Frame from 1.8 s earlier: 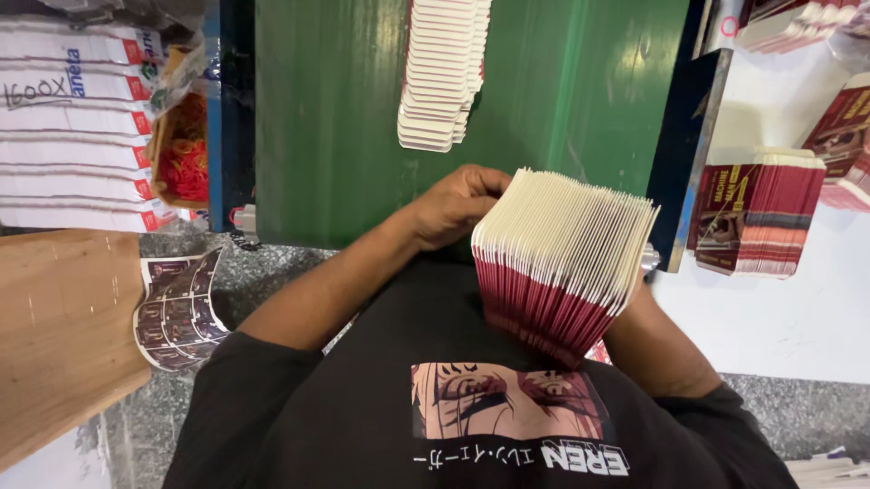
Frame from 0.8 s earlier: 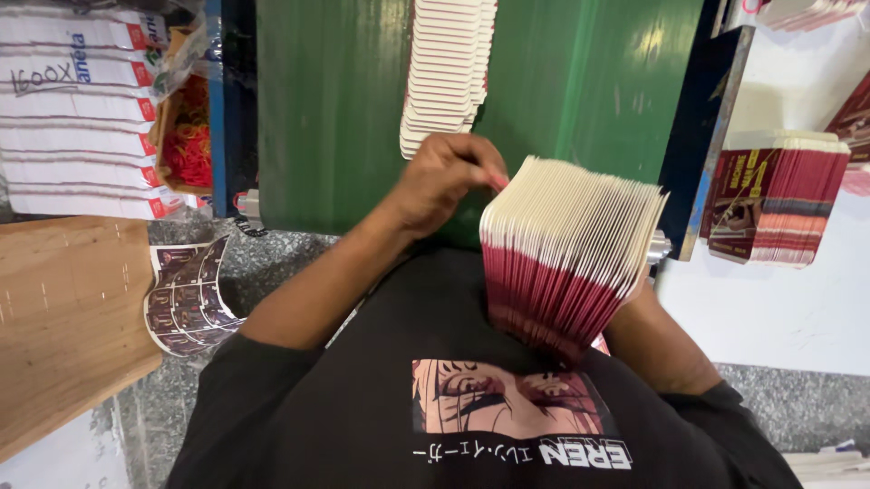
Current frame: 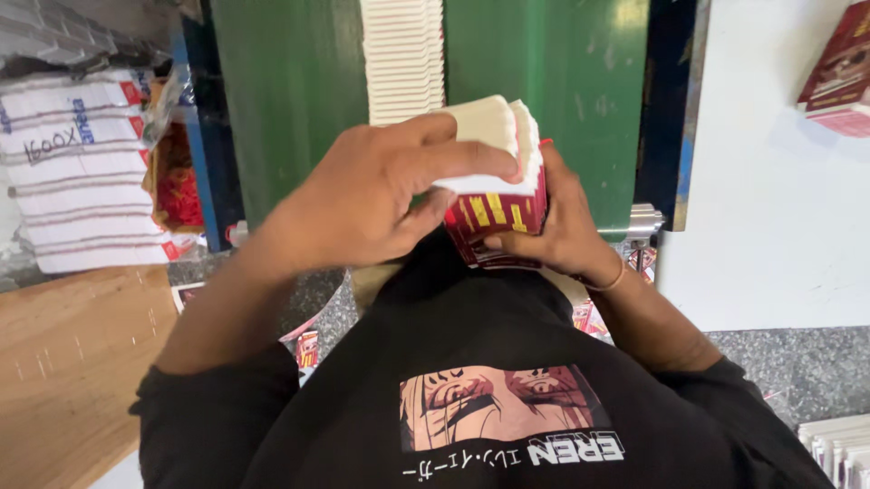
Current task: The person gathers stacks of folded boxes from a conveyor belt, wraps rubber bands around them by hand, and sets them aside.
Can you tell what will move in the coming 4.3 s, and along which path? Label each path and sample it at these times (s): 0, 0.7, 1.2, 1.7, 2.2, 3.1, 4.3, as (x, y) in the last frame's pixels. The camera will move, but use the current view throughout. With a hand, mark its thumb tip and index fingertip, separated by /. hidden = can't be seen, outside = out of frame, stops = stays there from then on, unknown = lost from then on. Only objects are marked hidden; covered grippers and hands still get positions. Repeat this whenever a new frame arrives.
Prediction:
stack of maroon folded boxes: (492, 187) (562, 111) (804, 195) (795, 213) (795, 213) hidden hidden
stack of maroon folded boxes: (405, 61) (405, 61) (405, 61) (405, 61) (385, 63) (357, 134) outside
left hand: (450, 215)/(510, 163) (513, 234)/(501, 205) (381, 207)/(381, 191) (366, 245)/(331, 209) (395, 120)/(366, 90) (365, 163)/(345, 108) outside
right hand: (490, 239)/(506, 143) (590, 125)/(571, 115) (809, 190)/(790, 185) (659, 152)/(688, 132) (400, 11)/outside (379, 133)/(375, 77) outside

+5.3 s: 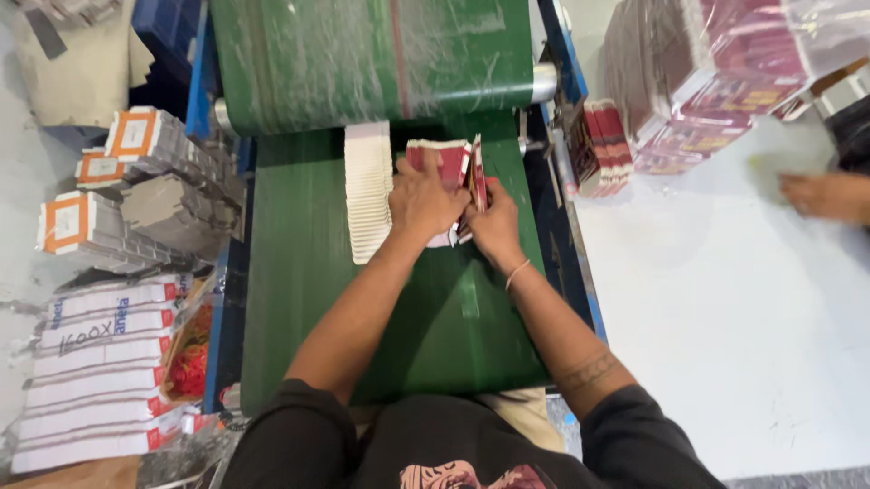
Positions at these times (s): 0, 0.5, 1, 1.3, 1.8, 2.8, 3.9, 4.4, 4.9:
stack of maroon folded boxes: (444, 183) (443, 194) (451, 221) (450, 231) (452, 233) (473, 191) (444, 409) (515, 332) (484, 394)
left hand: (465, 195)/(433, 158) (466, 185)/(438, 169) (467, 194)/(438, 186) (467, 199)/(439, 190) (471, 207)/(432, 189) (481, 158)/(467, 162) (440, 370)/(452, 367) (261, 300)/(273, 305) (458, 381)/(468, 372)
right hand: (468, 201)/(473, 185) (459, 222)/(468, 203) (466, 234)/(465, 201) (474, 235)/(464, 215) (470, 239)/(465, 229) (447, 202)/(489, 169) (516, 449)/(447, 392) (541, 388)/(522, 336) (538, 434)/(485, 342)

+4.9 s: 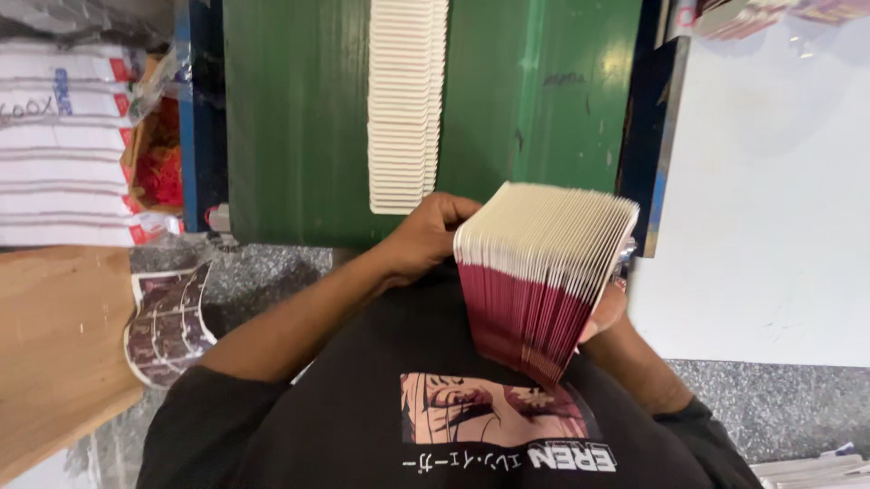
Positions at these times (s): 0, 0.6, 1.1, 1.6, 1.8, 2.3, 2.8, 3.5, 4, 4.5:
stack of maroon folded boxes: (541, 278) (583, 241) (533, 209) (597, 132) (613, 123) (786, 181) (755, 221) (755, 221) hidden hidden
stack of maroon folded boxes: (406, 106) (406, 106) (406, 106) (406, 106) (406, 106) (406, 106) (369, 119) (353, 90) (543, 102) outside
left hand: (494, 245)/(506, 235) (455, 168)/(477, 179) (483, 235)/(549, 173) (536, 205)/(511, 205) (549, 222)/(537, 209) (365, 227)/(356, 209) (399, 194)/(361, 154) (385, 123)/(370, 80) (467, 226)/(455, 136) outside
right hand: (584, 326)/(544, 208) (576, 295)/(545, 181) (521, 271)/(538, 155) (580, 172)/(564, 155) (599, 167)/(586, 141) (785, 197)/(792, 181) (521, 100)/(554, 48) (391, 105)/(402, 47) (503, 186)/(535, 118) outside

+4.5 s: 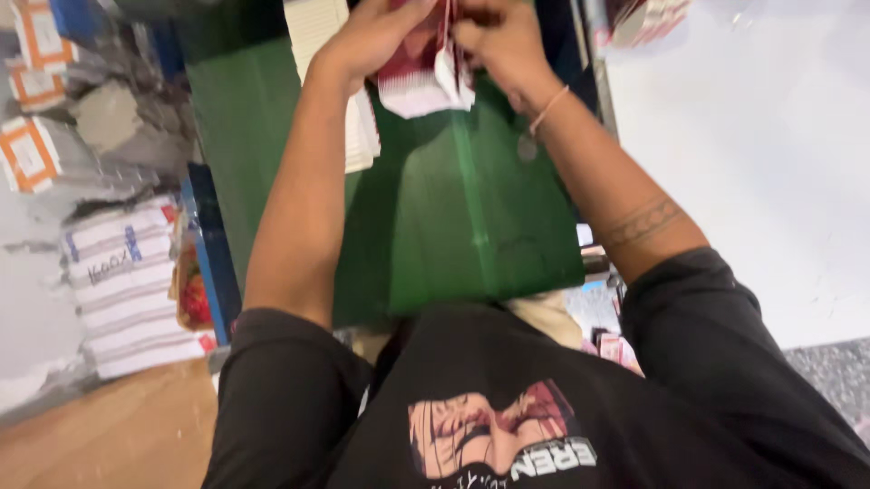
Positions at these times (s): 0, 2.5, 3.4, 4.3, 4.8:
stack of maroon folded boxes: (424, 61) hidden (460, 242) (686, 235) (696, 215)
left hand: (428, 13)/outside (186, 337)/(187, 340) (394, 287)/(401, 270) (160, 329)/(162, 321) (199, 300)/(197, 299)

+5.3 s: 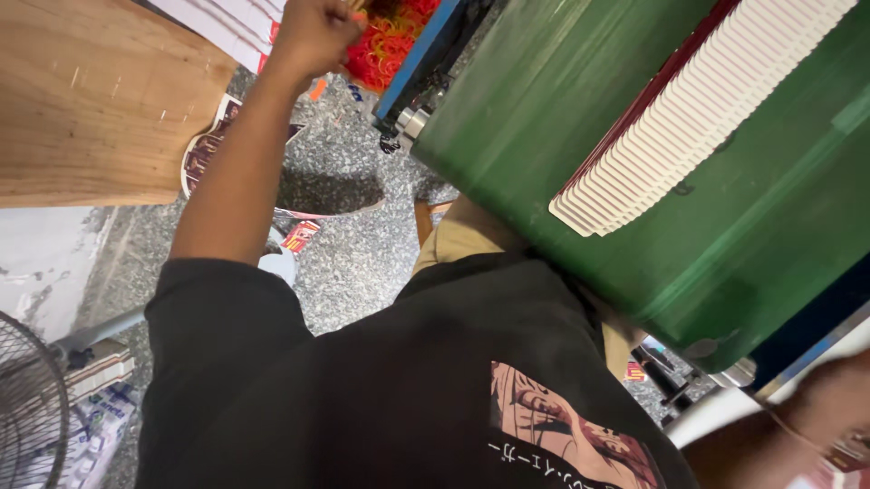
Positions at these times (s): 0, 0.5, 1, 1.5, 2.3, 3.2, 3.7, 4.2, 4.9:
stack of maroon folded boxes: (696, 115) (696, 115) (696, 115) (696, 115) (696, 115) (696, 115) (662, 170) (637, 163) outside
small bunch of rubber bands: (356, 8) (415, 91) (444, 195) hidden hidden (681, 258) (851, 93) (775, 129) hidden
left hand: (365, 26)/(354, 34) (427, 97)/(426, 102) (440, 168)/(440, 174) (400, 91)/(416, 91) (424, 24)/(417, 24) (599, 232)/(599, 222) (636, 216)/(599, 148) (630, 186)/(637, 119) (801, 219)/outside
right hand: (830, 291)/outside (418, 92)/(426, 30) (464, 186)/(448, 173) (499, 218)/(481, 212) (599, 191)/(593, 174) (690, 271)/(659, 246) (756, 107)/(813, 55) (679, 173)/(722, 130) outside

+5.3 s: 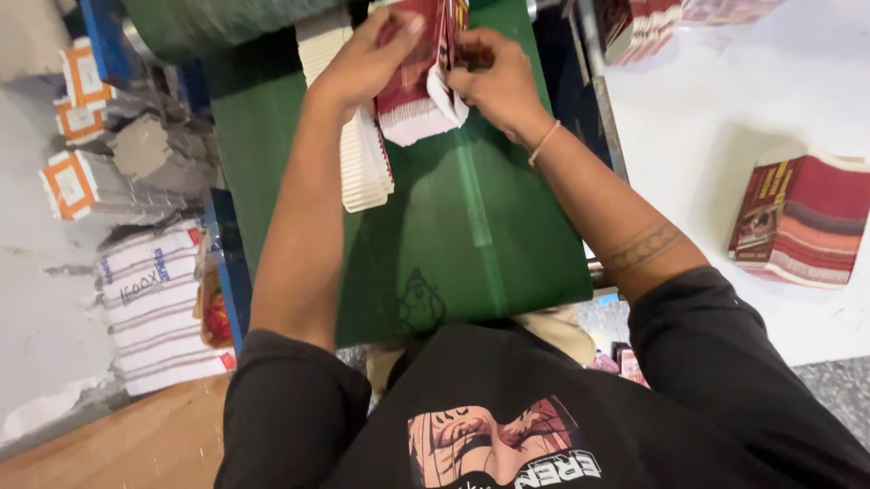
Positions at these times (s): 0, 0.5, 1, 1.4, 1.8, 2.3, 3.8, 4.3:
stack of maroon folded boxes: (421, 75) (416, 58) (433, 35) (446, 34) (472, 153) (476, 278) (437, 261) (487, 186)
left hand: (421, 36)/(414, 21) (444, 58)/(395, 14) (461, 15)/outside (451, 10)/outside (452, 193)/(433, 95) (398, 211)/(416, 201) (381, 286)/(397, 257) (458, 271)/(440, 268)
right hand: (447, 74)/(453, 41) (439, 93)/(457, 21) (413, 129)/(465, 14) (420, 90)/(483, 20) (492, 193)/(492, 117) (498, 321)/(466, 251) (442, 311)/(433, 230) (498, 198)/(482, 189)

